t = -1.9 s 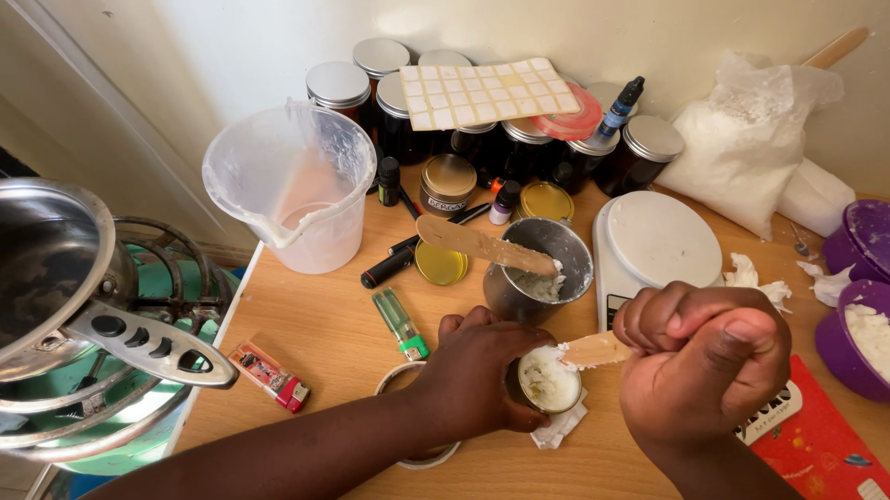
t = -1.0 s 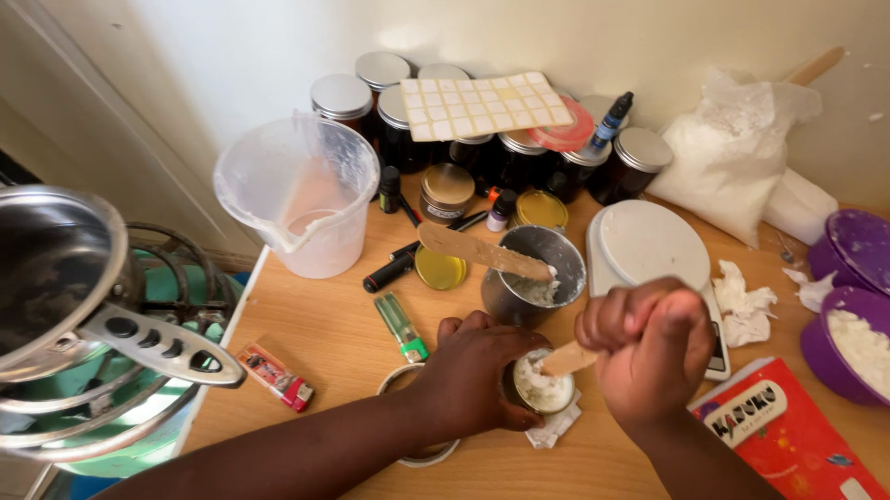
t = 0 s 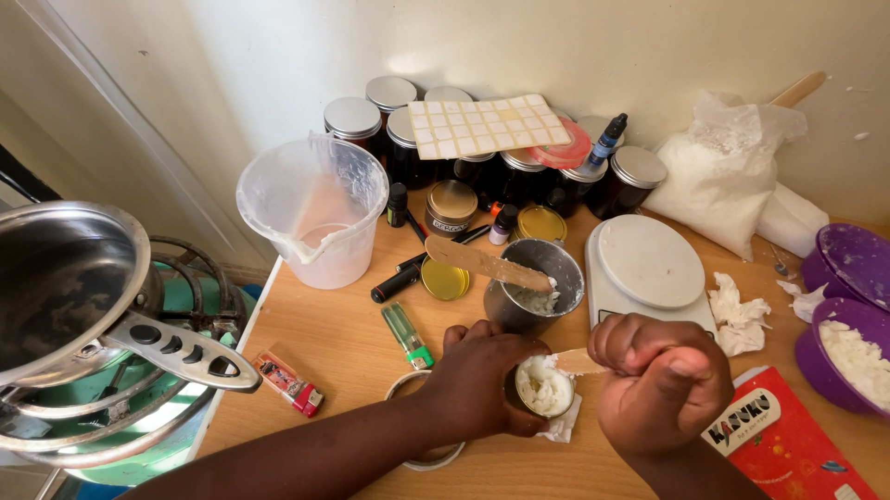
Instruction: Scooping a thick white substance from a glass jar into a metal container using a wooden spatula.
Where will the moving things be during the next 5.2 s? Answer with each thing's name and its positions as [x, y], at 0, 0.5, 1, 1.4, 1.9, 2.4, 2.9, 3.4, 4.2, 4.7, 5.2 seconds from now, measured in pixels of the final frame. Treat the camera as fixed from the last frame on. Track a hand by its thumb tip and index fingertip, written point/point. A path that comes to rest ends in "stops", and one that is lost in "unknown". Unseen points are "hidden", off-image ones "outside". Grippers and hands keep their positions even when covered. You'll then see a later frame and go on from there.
flat wooden spatula: [585, 361] [586, 359] [586, 350] [582, 353] [593, 354] [597, 354] [589, 348] [581, 347] [598, 356] [581, 354] [553, 372]
left hand: [544, 433]/[550, 364] [543, 431]/[551, 356] [542, 433]/[549, 356] [544, 435]/[550, 353] [547, 435]/[546, 348] [541, 430]/[549, 359] [539, 429]/[549, 363] [539, 430]/[550, 357] [544, 426]/[550, 357] [542, 423]/[548, 355] [543, 430]/[544, 346]
right hand: [693, 359]/[637, 362] [685, 344]/[633, 351] [691, 301]/[641, 322] [681, 304]/[632, 330] [730, 308]/[664, 332] [718, 330]/[662, 344] [711, 311]/[657, 329] [688, 295]/[638, 321] [728, 320]/[665, 341] [678, 315]/[631, 337] [646, 357]/[603, 382]

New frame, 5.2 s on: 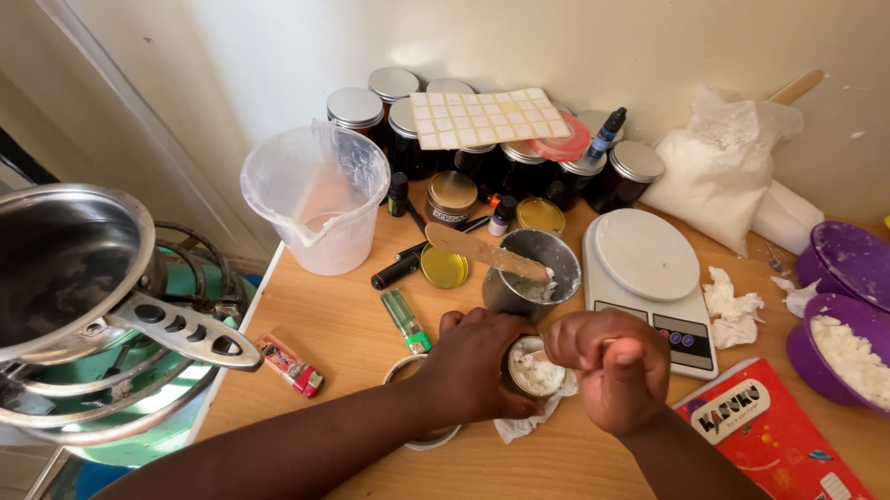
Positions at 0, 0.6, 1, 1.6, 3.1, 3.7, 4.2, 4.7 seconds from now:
flat wooden spatula: [544, 356] [584, 337] [570, 344] [584, 340] [622, 339] [591, 338] [602, 340] [591, 338]
right hand: [633, 340]/[593, 367] [704, 317]/[649, 332] [671, 312]/[625, 333] [696, 325]/[646, 344] [813, 330]/[720, 336] [732, 312]/[665, 334] [777, 322]/[690, 340] [739, 317]/[670, 336]

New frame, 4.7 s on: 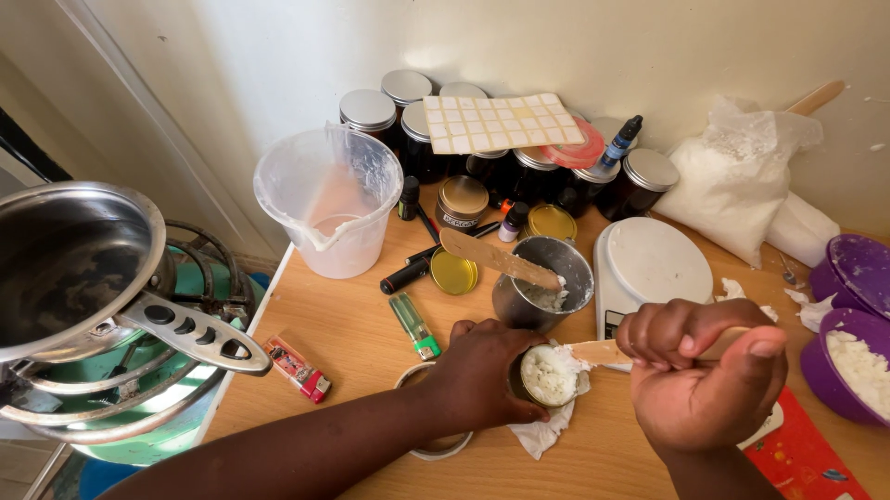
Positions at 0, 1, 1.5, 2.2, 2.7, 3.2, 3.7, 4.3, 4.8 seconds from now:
flat wooden spatula: [610, 351] [577, 356] [580, 345] [592, 348] [590, 353] [572, 359] [578, 355] stops
right hand: [770, 336]/[693, 352] [680, 375]/[635, 379] [671, 333]/[627, 350] [722, 298]/[661, 319] [706, 342]/[650, 355] [649, 371]/[614, 379] [651, 339]/[611, 354] [643, 345]/[606, 360] [644, 347]/[607, 363]

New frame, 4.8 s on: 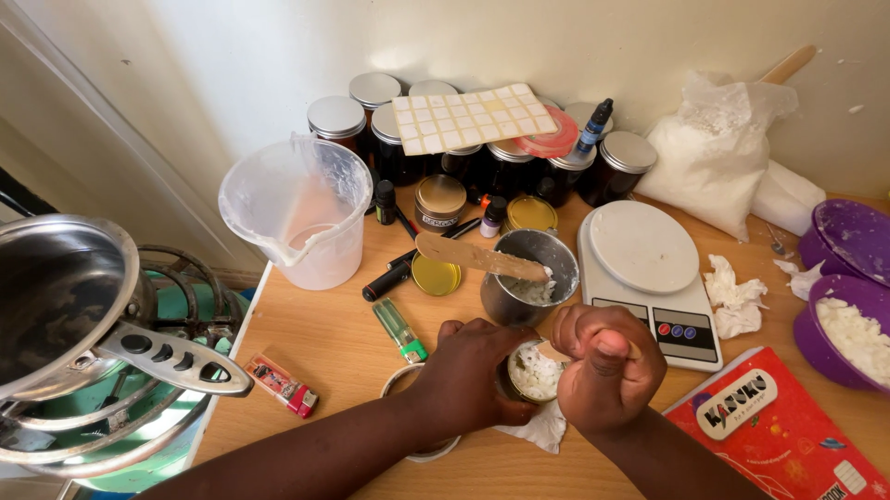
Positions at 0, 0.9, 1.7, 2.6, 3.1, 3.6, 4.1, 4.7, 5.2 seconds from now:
small glass jar of white wax: [531, 372] [529, 368] [534, 367] [545, 371] [559, 246] [544, 235] stops
flat wooden spatula: [552, 350] hidden [587, 332] [654, 282] [751, 231] [682, 256] [698, 272] [663, 263] [703, 270]
left hand: [534, 412]/[540, 352] [536, 409]/[544, 339] [536, 409]/[537, 335] [543, 416]/[558, 335] [541, 279]/[591, 217] [561, 271]/[576, 219] [538, 230]/[575, 216] [530, 223]/[573, 214] [533, 221]/[577, 215]
right hand: [612, 337]/[583, 353] [623, 333]/[590, 350] [678, 267]/[629, 293] [694, 227]/[656, 242] [808, 207]/[724, 208] [720, 254]/[685, 249] [734, 269]/[701, 261] [689, 262]/[656, 258] [755, 270]/[709, 259]

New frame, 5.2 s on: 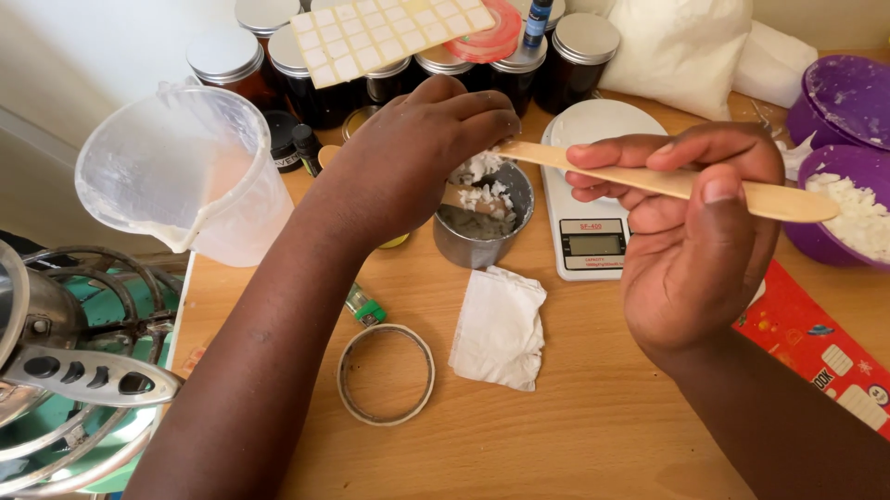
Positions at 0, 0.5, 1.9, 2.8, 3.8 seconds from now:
flat wooden spatula: [659, 181] [630, 192] [633, 199] [584, 218] [617, 190]
left hand: [464, 150]/[515, 132] [482, 161]/[520, 143] [467, 153]/[510, 131] [475, 163]/[520, 142] [461, 154]/[499, 140]
right hand: [721, 171]/[668, 164] [655, 176]/[623, 183] [669, 188]/[656, 185] [582, 223]/[577, 208] [607, 168]/[587, 176]

